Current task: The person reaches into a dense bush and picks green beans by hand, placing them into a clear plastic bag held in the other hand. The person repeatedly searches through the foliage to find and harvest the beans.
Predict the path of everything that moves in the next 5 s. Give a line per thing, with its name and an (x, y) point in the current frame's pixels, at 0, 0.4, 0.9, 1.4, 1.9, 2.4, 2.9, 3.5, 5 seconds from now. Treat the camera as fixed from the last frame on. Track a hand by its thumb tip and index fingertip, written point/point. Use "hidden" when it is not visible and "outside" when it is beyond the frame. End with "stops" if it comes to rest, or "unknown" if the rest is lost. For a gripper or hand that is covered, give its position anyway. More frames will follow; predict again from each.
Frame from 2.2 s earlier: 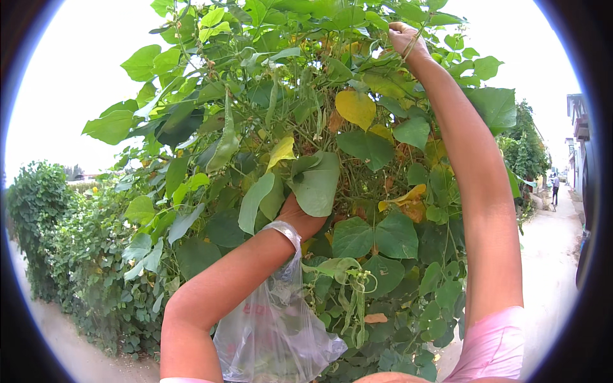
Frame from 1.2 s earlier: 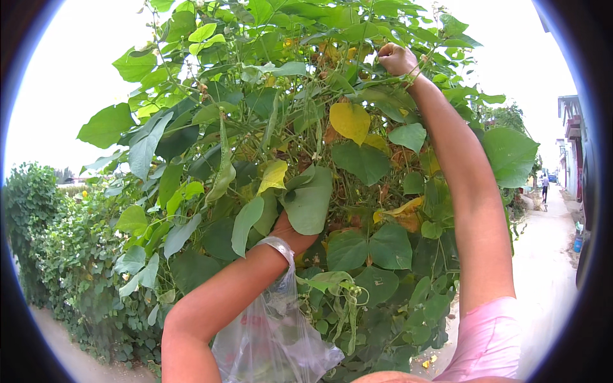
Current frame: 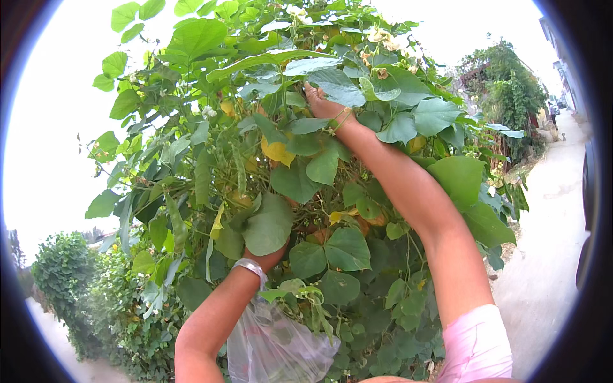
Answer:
clear plastic bag: (276, 347) (277, 344) (277, 344) (278, 345) (277, 346) (275, 349) (256, 376) outside outside
left hand: (289, 231)/(286, 219) (287, 230)/(284, 220) (288, 228)/(285, 217) (286, 233)/(284, 219) (289, 231)/(287, 220) (296, 234)/(295, 215) (301, 278)/(310, 258) outside/(290, 381) outside
right hand: (301, 91)/(311, 89) (306, 103)/(304, 100) (300, 96)/(300, 91) (306, 117)/(307, 113) (303, 105)/(300, 105) (337, 77)/(335, 65) (368, 86)/(368, 67) outside outside

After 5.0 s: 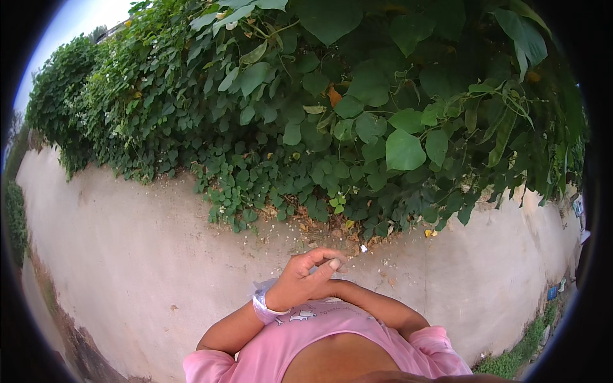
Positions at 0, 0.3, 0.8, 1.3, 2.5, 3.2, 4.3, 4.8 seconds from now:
clear plastic bag: (265, 289) (201, 296) (160, 282) (150, 260) (179, 143) (150, 139) (167, 136) (168, 136)
left hand: (336, 264)/(343, 260) (249, 258)/(259, 257) (186, 272)/(192, 272) (176, 243)/(182, 243) (173, 144)/(177, 145) (174, 136)/(178, 137) (186, 136)/(190, 138) (188, 136)/(192, 137)
right hand: (290, 292)/(280, 289) (271, 295)/(267, 293) (241, 283)/(241, 279) (232, 256)/(234, 256) (257, 37)/(260, 30) (275, 31)/(286, 35) (253, 33)/(257, 28) (241, 38)/(248, 37)

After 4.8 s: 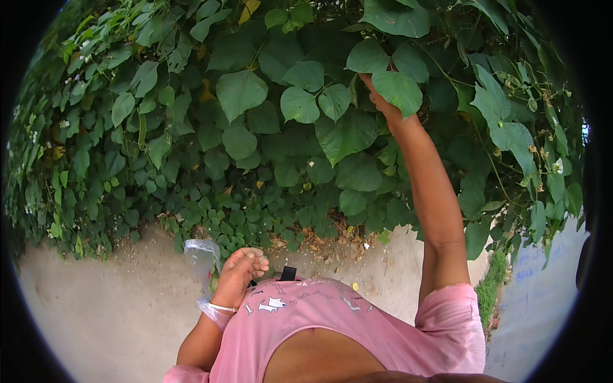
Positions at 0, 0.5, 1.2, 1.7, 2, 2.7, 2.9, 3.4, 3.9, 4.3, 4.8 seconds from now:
clear plastic bag: (202, 263) (199, 268) (201, 253) (229, 239) (248, 241) (213, 287) (208, 285) (223, 261) (226, 258) (200, 266) (177, 243)
flat green bean pod: hidden hidden (358, 118) (348, 129) (346, 133) (275, 279) (262, 278) hidden hidden hidden hidden
left hand: (250, 255)/(258, 254) (246, 252)/(254, 251) (244, 244)/(252, 243) (270, 229)/(278, 230) (302, 249)/(310, 252) (328, 289)/(330, 289) (331, 286)/(333, 286) (336, 273)/(337, 273) (326, 260)/(329, 263) (286, 239)/(295, 241) (214, 233)/(224, 231)
right hand: (355, 75)/(362, 75) (385, 69)/(390, 62) (366, 95)/(363, 78) (357, 98)/(353, 93) (355, 109)/(344, 103) (259, 283)/(250, 291) (243, 282)/(237, 287) (245, 264)/(241, 267) (246, 259)/(241, 253) (239, 255)/(235, 251) (216, 214)/(210, 207)

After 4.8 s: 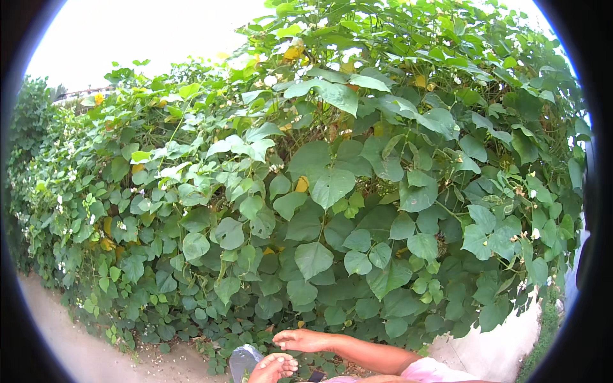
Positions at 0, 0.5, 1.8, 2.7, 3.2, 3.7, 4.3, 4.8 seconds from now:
clear plastic bag: (244, 364) (220, 360) hidden hidden hidden hidden (284, 346) (292, 350)
left hand: (281, 358)/(289, 358) (277, 357)/(284, 356) (297, 343)/(304, 341) (307, 344)/(314, 342) (307, 342)/(314, 341) (311, 343)/(319, 341) (314, 345)/(320, 344) (317, 351)/(324, 349)
right hand: (281, 345)/(273, 339) (349, 251)/(337, 232) (430, 95)/(439, 87) (416, 110)/(427, 96) (470, 102)/(471, 95) (504, 115)/(509, 99) (500, 111)/(506, 96) (486, 112)/(487, 100)

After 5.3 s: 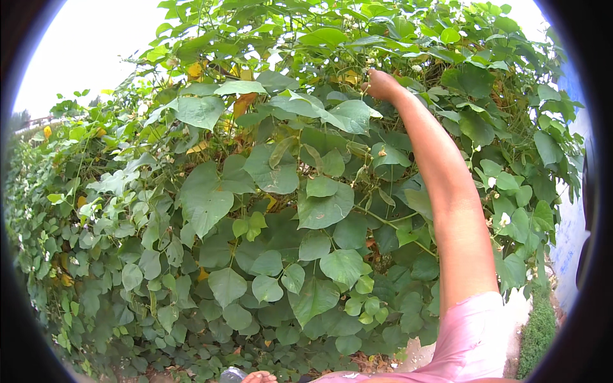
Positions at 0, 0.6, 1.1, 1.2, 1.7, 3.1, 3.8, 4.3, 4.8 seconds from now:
clear plastic bag: (232, 375) hidden hidden hidden hidden hidden (345, 278) (337, 244) (304, 255)
left hand: (258, 375)/(265, 373) (248, 377)/(255, 374) (251, 378)/(258, 375) (252, 378)/(259, 375) (253, 379)/(261, 377) (250, 342)/(257, 340) (427, 154)/(426, 149) (383, 103)/(385, 85) (371, 110)/(351, 105)
right hand: (363, 86)/(368, 78) (318, 106)/(329, 89) (316, 112)/(322, 94) (316, 111)/(321, 96) (319, 119)/(328, 96) (394, 84)/(392, 80) (396, 93)/(396, 87) (402, 112)/(400, 108) (411, 107)/(409, 100)

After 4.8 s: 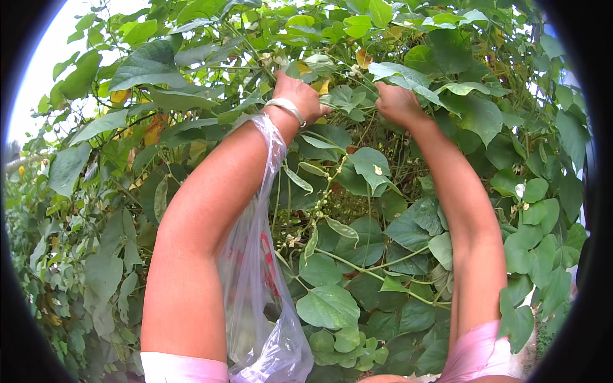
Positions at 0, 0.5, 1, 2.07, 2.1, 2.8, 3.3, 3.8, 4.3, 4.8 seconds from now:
clear plastic bag: (261, 302) (261, 299) (240, 265) (254, 263) (254, 263) (245, 271) (244, 262) (250, 276) (260, 317) outside
left hand: (328, 110)/(303, 106) (313, 113)/(306, 111) (300, 112)/(294, 111) (318, 105)/(319, 101) (318, 104)/(319, 101) (315, 108)/(315, 103) (314, 108)/(311, 104) (313, 109)/(312, 103) (351, 116)/(351, 95) (376, 288)/(396, 259)
right hand: (383, 98)/(381, 89) (352, 102)/(347, 94) (334, 67)/(334, 64) (382, 90)/(386, 87) (383, 91)/(386, 88) (372, 35)/(390, 21) (329, 78)/(329, 69) (329, 73)/(332, 73) (330, 64)/(331, 64) (324, 65)/(324, 66)

